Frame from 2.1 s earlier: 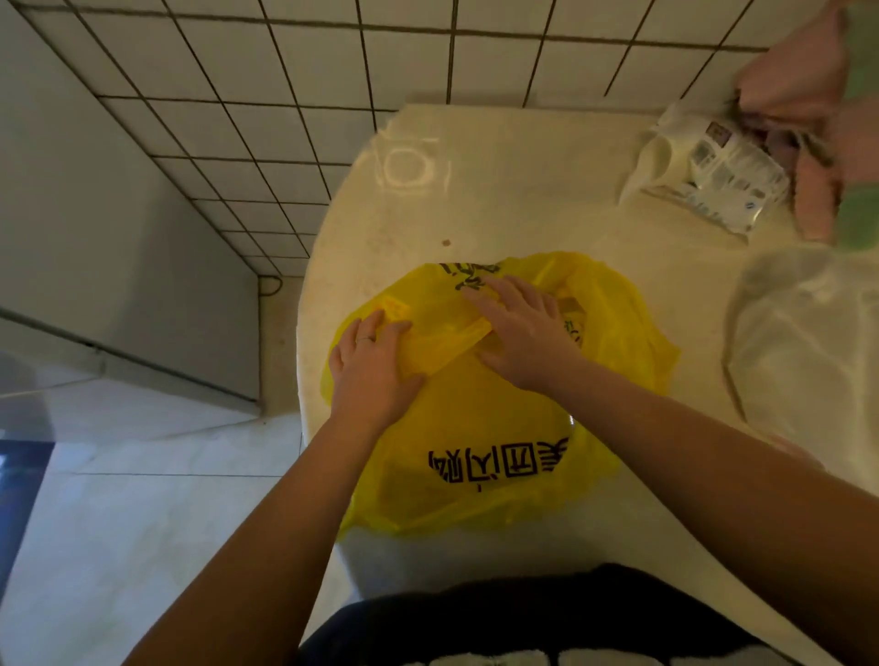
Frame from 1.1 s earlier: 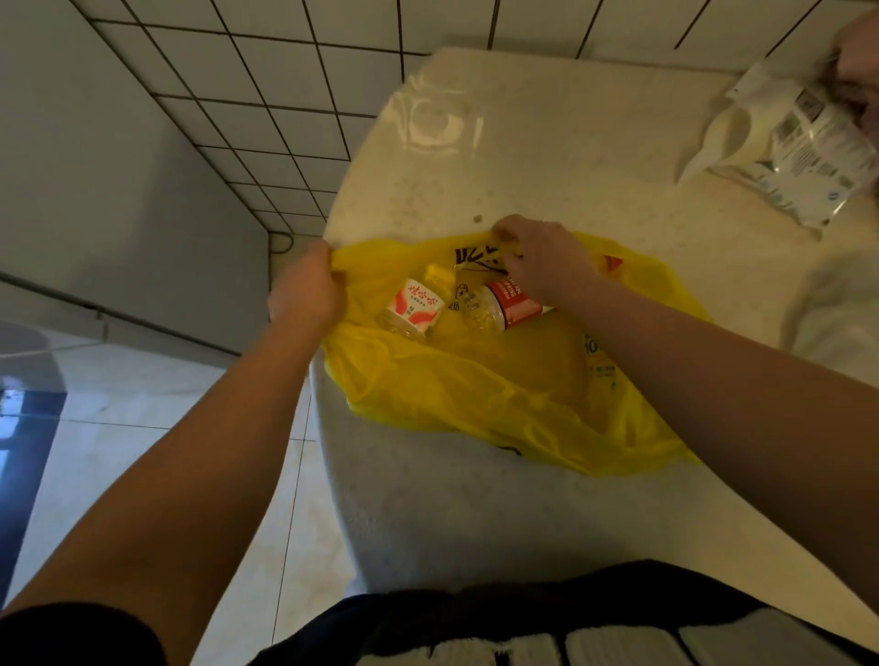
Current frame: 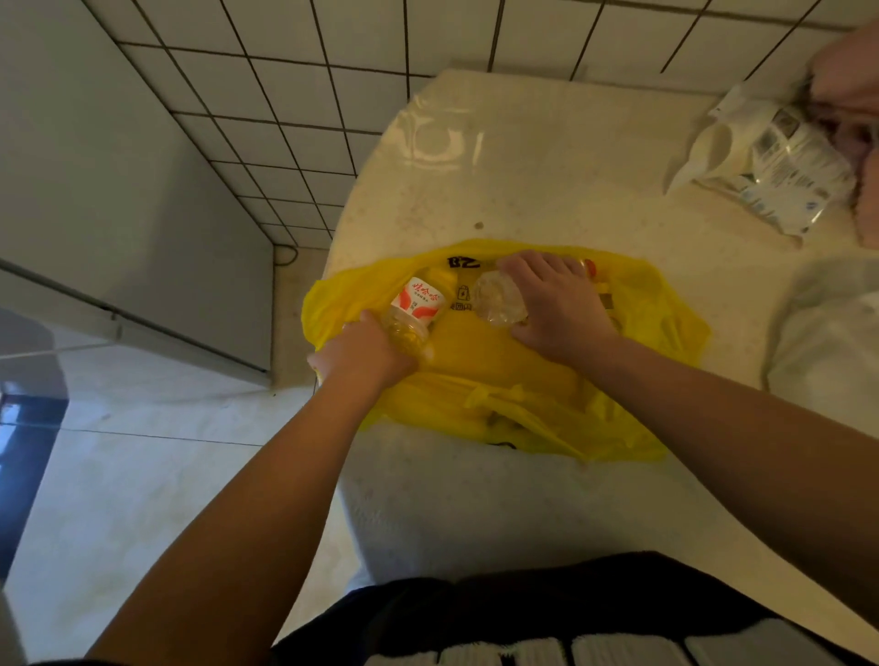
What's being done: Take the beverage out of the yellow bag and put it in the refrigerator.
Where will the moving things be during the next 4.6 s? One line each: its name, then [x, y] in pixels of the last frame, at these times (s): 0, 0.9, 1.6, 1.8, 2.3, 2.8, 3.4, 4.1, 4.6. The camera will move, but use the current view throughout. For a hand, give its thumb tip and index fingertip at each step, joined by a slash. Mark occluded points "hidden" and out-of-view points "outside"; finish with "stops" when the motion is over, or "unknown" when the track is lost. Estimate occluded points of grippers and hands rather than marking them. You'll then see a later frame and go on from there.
yellow plastic bag: [501, 354] [535, 348] [525, 425] [529, 453] [508, 270] [508, 270] [508, 270] hidden hidden
white-capped water bottle with red and white label: [413, 310] [476, 343] [429, 404] [421, 434] outside outside outside hidden hidden
red-capped water bottle: [533, 288] [644, 399] [691, 527] [672, 528] outside outside outside outside outside
left hand: [431, 353]/[372, 327] [473, 411]/[465, 384] [447, 395]/[446, 408] [438, 421]/[438, 425] outside outside outside outside outside
right hand: [512, 329]/[502, 269] [609, 393]/[711, 350] [649, 497]/[753, 464] [720, 506]/[770, 473] outside outside outside outside outside

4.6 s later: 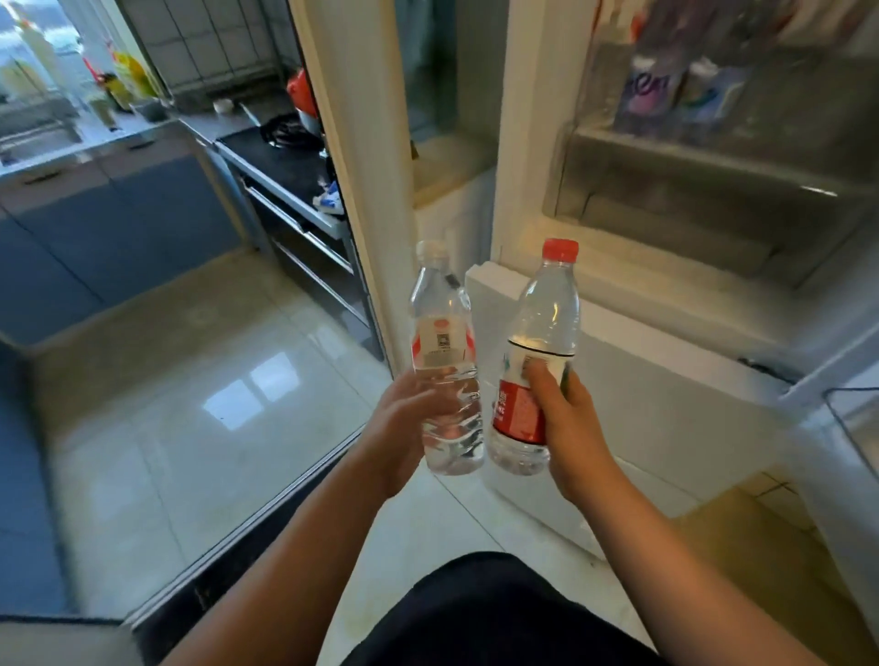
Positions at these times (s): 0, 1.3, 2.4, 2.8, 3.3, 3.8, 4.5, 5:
white-capped water bottle with red and white label: [445, 361] [812, 93] [788, 95] [782, 100] [773, 86] [773, 86] [773, 86] hidden
red-capped water bottle: [536, 360] outside [860, 101] [857, 100] [843, 90] [843, 90] [843, 90] hidden
left hand: [461, 410]/[466, 372] [797, 84]/[777, 34] [750, 143]/[743, 117] [736, 148]/[735, 133] [661, 226]/[664, 176] [534, 313]/[516, 278] outside/[438, 595] outside
right hand: [526, 361]/[519, 351] [842, 39]/outside [819, 126]/[863, 74] [813, 138]/[837, 123] [723, 225]/[797, 166] [607, 300]/[622, 262] outside/[523, 648] outside

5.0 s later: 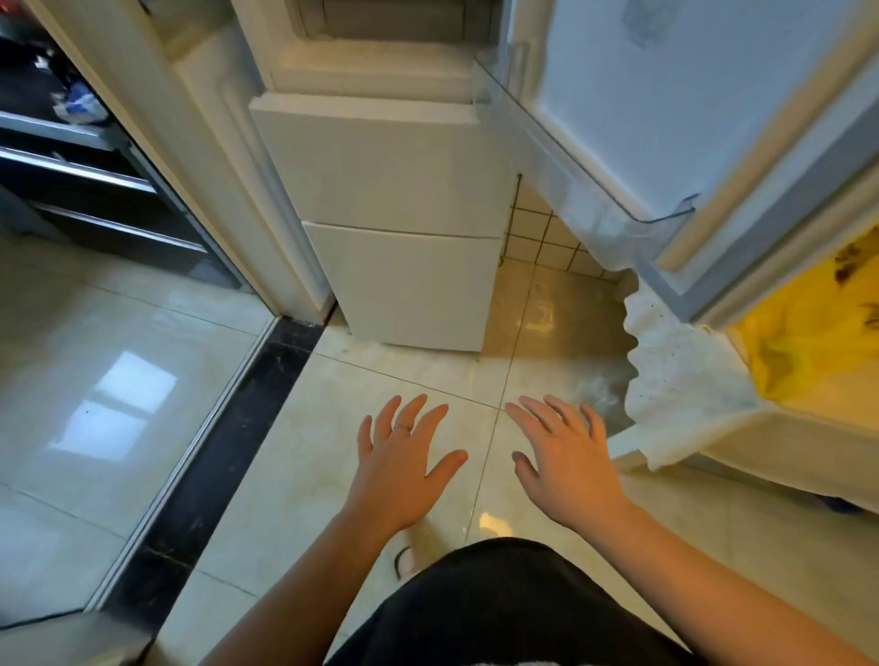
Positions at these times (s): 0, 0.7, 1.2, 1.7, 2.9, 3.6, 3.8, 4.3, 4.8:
yellow plastic bag: [820, 323] [820, 323] [820, 323] [820, 323] [789, 331] [757, 335] stops
left hand: [462, 447]/[442, 400] [857, 556]/[819, 493] outside outside outside outside outside outside outside
right hand: [514, 456]/[509, 409] outside outside outside outside outside outside outside outside

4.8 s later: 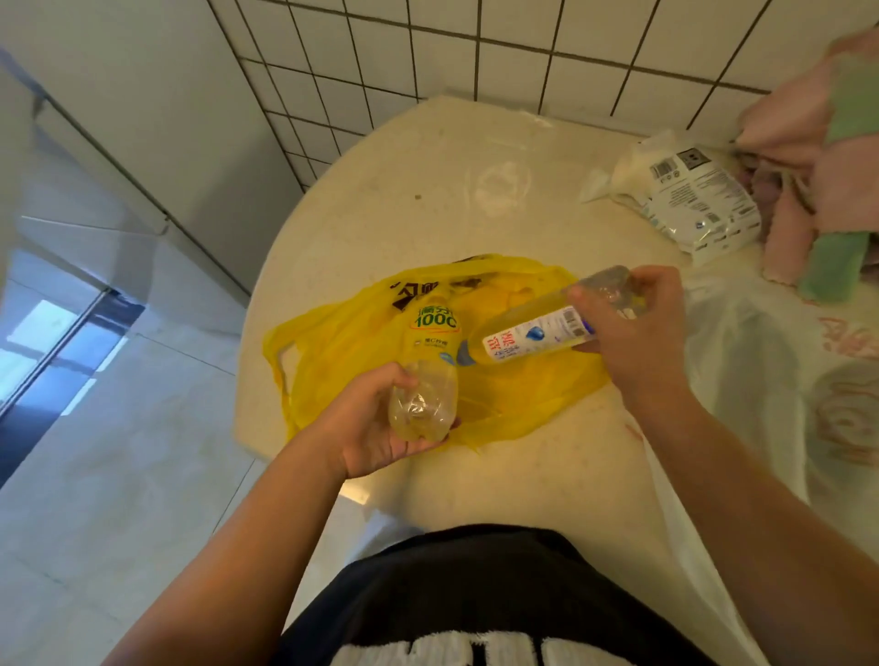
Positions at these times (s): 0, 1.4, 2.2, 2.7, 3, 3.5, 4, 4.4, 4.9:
yellow-label drink bottle with yellow cap: [430, 360] outside outside outside outside outside outside outside outside
clear water bottle with lavender cap: [552, 323] outside outside outside outside outside outside outside outside
left hand: [419, 387]/[445, 379] outside outside outside outside outside outside outside outside
right hand: [574, 286]/[622, 273] outside outside outside outside outside outside unknown

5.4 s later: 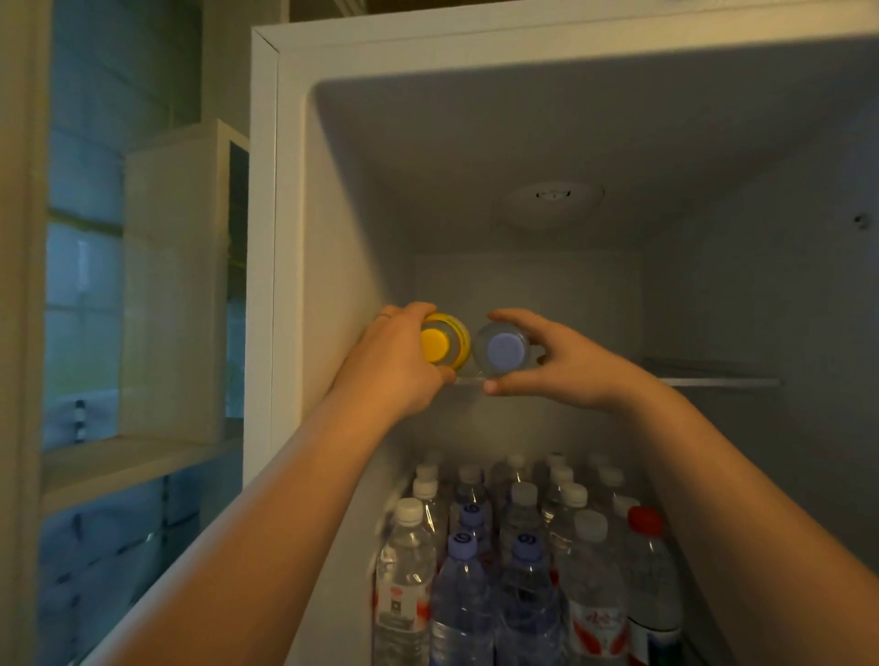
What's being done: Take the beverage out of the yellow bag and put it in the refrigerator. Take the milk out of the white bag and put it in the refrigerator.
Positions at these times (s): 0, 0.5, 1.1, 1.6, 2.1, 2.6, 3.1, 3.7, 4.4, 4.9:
yellow-label drink bottle with yellow cap: [442, 342] [441, 344] [430, 348] [441, 349] [413, 356] [413, 356] hidden hidden hidden hidden
clear water bottle with lavender cap: [503, 350] [491, 346] [466, 348] [478, 349] [466, 358] [466, 358] hidden hidden hidden hidden
left hand: [454, 376]/[431, 303] [420, 357]/[427, 350] [414, 329]/[410, 321] [417, 343]/[414, 331] [453, 508]/[447, 417] unknown
right hand: [481, 387]/[489, 310] [480, 343]/[490, 311] [458, 347]/[479, 325] [481, 351]/[489, 338] [469, 492]/[502, 401] outside unknown

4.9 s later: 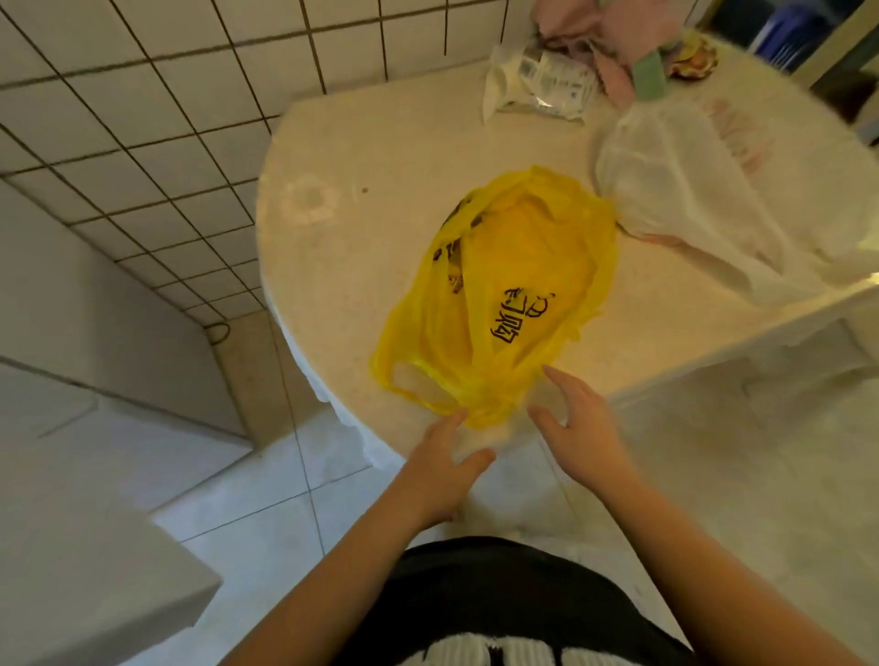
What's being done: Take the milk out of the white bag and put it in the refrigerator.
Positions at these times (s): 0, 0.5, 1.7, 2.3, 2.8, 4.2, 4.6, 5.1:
yellow plastic bag: [497, 291] [503, 283] [422, 163] [387, 108] [395, 111] stops
white plastic bag with red print: [735, 192] [735, 192] [735, 192] [735, 192] [735, 192] [735, 192] [761, 162] [779, 144]
left hand: [492, 444]/[468, 402] [508, 360]/[501, 384] [386, 209]/[372, 209] [334, 126]/[312, 136] [467, 163]/[444, 163] [798, 192]/[696, 238] [772, 186]/[701, 233] [724, 187]/[718, 198]
right hand: [530, 405]/[544, 365] [595, 299]/[611, 277] [459, 154]/[455, 147] [406, 91]/[409, 85] [520, 133]/[510, 123] [833, 203]/[870, 179] [797, 183]/[828, 171] [845, 143]/[833, 137]

